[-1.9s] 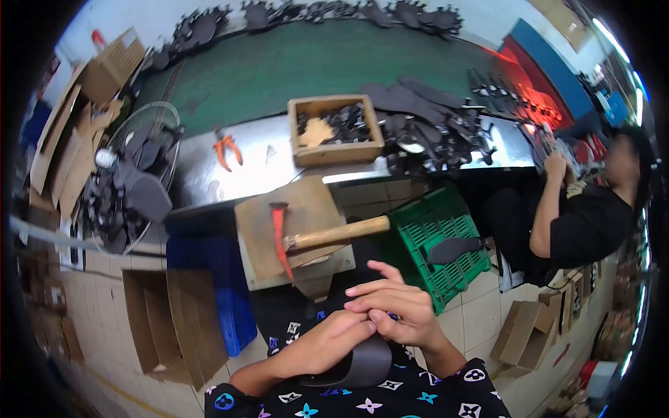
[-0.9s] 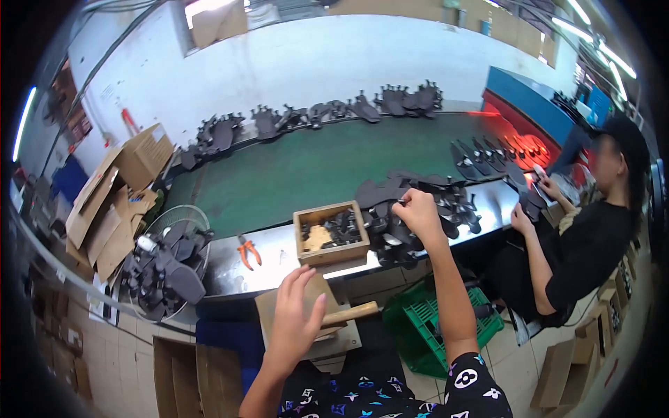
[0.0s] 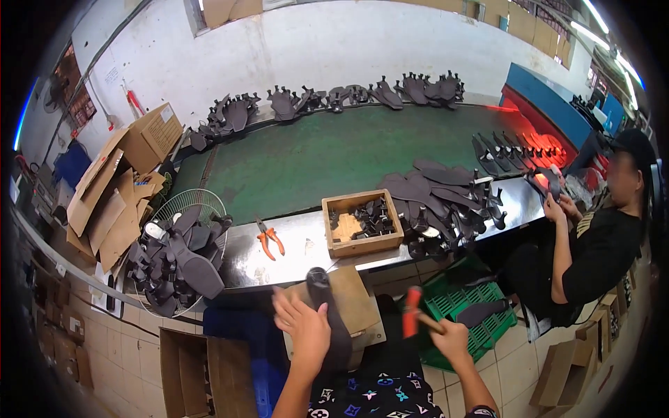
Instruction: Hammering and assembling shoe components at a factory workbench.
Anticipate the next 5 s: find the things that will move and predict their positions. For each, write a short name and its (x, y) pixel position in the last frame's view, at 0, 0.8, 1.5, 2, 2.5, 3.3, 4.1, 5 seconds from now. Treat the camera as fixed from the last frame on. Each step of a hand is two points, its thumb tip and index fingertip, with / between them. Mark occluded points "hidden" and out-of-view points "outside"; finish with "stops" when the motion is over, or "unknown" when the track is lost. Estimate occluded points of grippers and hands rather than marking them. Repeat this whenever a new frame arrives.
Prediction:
red-headed hammer with wooden handle: (420, 316) (458, 306) (422, 315) (355, 249) (328, 279) (360, 285) (382, 285) (344, 324)
black heeled shoe sole: (329, 319) (341, 315) (341, 315) (340, 322) (347, 338) (346, 337) (354, 350) outside
small black heel tip: hidden (376, 225) (370, 340) (328, 271) (330, 279) (334, 291) (346, 316) (372, 397)
left hand: (322, 304)/(296, 289) (365, 245)/(370, 237) (355, 344)/(358, 334) (335, 274)/(329, 264) (337, 296)/(331, 284) (336, 298)/(331, 282) (347, 326)/(347, 313) (365, 411)/(377, 414)
right hand: (433, 333)/(440, 331) (437, 319)/(430, 311) (368, 348)/(365, 335) (345, 282)/(343, 271) (344, 294)/(337, 282) (374, 320)/(371, 290) (385, 312)/(379, 282) (371, 405)/(363, 388)

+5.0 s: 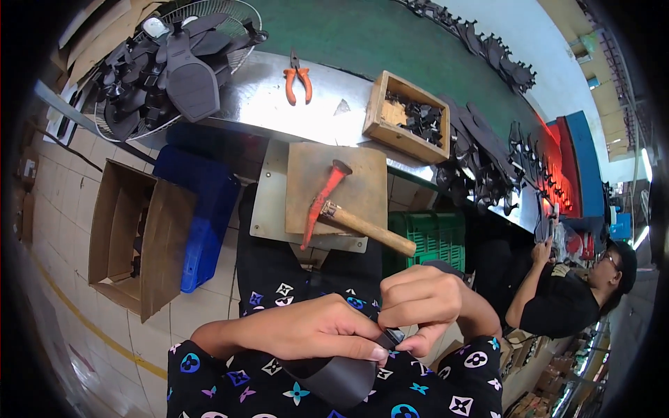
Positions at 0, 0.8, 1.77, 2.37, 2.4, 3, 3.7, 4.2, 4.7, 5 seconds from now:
red-headed hammer with wooden handle: (345, 217) (345, 217) (402, 267) (464, 279) (469, 276) (487, 207) (379, 143) (341, 162) (424, 188) (439, 219)
black heeled shoe sole: (340, 376) (195, 31) stops
black heeled shoe sole: hidden (498, 148) (358, 219) (357, 221) (357, 221) (357, 221) (341, 231) (342, 237) (341, 233) (341, 231)
small black heel tip: hidden hidden hidden hidden hidden (405, 211) (341, 164) (346, 165) stops
left hand: (380, 357)/(379, 358) (113, 87)/(91, 76) (331, 172)/(342, 141) (375, 93)/(373, 89) (385, 96)/(382, 92) (393, 217)/(389, 198) (346, 174)/(347, 157) (342, 178)/(341, 160) (346, 177)/(351, 162) (346, 183)/(351, 141)
right hand: (395, 352)/(382, 322) (514, 164)/(519, 167) (395, 277)/(404, 284) (443, 272)/(438, 270) (449, 269)/(446, 263) (418, 220)/(418, 194) (366, 167)/(365, 159) (369, 184)/(362, 163) (396, 221)/(415, 187) (412, 253)/(428, 210)

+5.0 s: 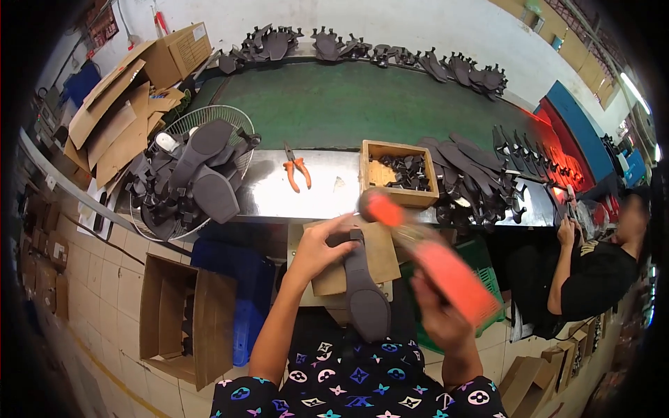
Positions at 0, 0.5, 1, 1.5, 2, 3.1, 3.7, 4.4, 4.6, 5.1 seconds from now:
red-headed hammer with wooden handle: (429, 256) (388, 250) (361, 266) (370, 271) stops
black heeled shoe sole: (364, 287) (369, 293) (376, 368) (389, 399) (382, 410) (384, 375) (476, 288) (536, 295) stops
black heeled shoe sole: hidden hidden hidden hidden hidden hidden hidden (248, 153) (210, 139) (210, 139)
black heeled shoe sole: hidden hidden hidden hidden hidden hidden hidden hidden (490, 182) (443, 159)
small black heel tip: (356, 235) (366, 270) (378, 318) (398, 338) (399, 347) (401, 333) hidden hidden hidden hidden
left hand: (357, 248)/(352, 212) (357, 255)/(356, 225) (375, 334)/(382, 332) (395, 357)/(408, 367) (390, 367)/(403, 374) (403, 346)/(410, 335) (452, 272)/(435, 223) (284, 140)/(288, 121) (180, 174)/(168, 124) (405, 168)/(410, 118)
right hand: (417, 290)/(421, 251) (398, 276)/(400, 247) (385, 278)/(368, 258) (419, 322)/(380, 346) (423, 322)/(381, 352) (421, 368)/(393, 300) (498, 255)/(506, 249) (490, 187)/(500, 173) (495, 199)/(497, 196) (433, 143)/(437, 133)

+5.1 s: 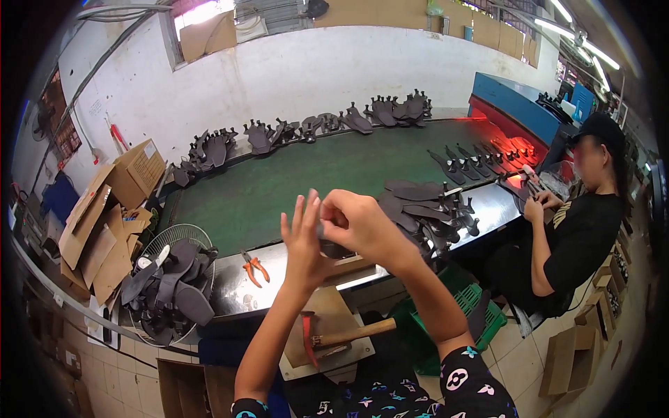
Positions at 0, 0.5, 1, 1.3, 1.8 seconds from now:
red-headed hammer with wooden handle: (330, 339) (330, 339) (330, 339) (366, 338) (435, 337)
black heeled shoe sole: (337, 240) (152, 280) (162, 276) stops
black heeled shoe sole: hidden (384, 205) (229, 298) (309, 339) (309, 338)
left hand: (331, 246)/(314, 208) (175, 289)/(164, 264) (252, 285)/(234, 269) (298, 316)/(292, 307) (312, 243)/(313, 236)
right hand: (340, 221)/(341, 211) (392, 209)/(392, 212) (298, 314)/(287, 261) (397, 350)/(396, 336) (423, 350)/(425, 351)

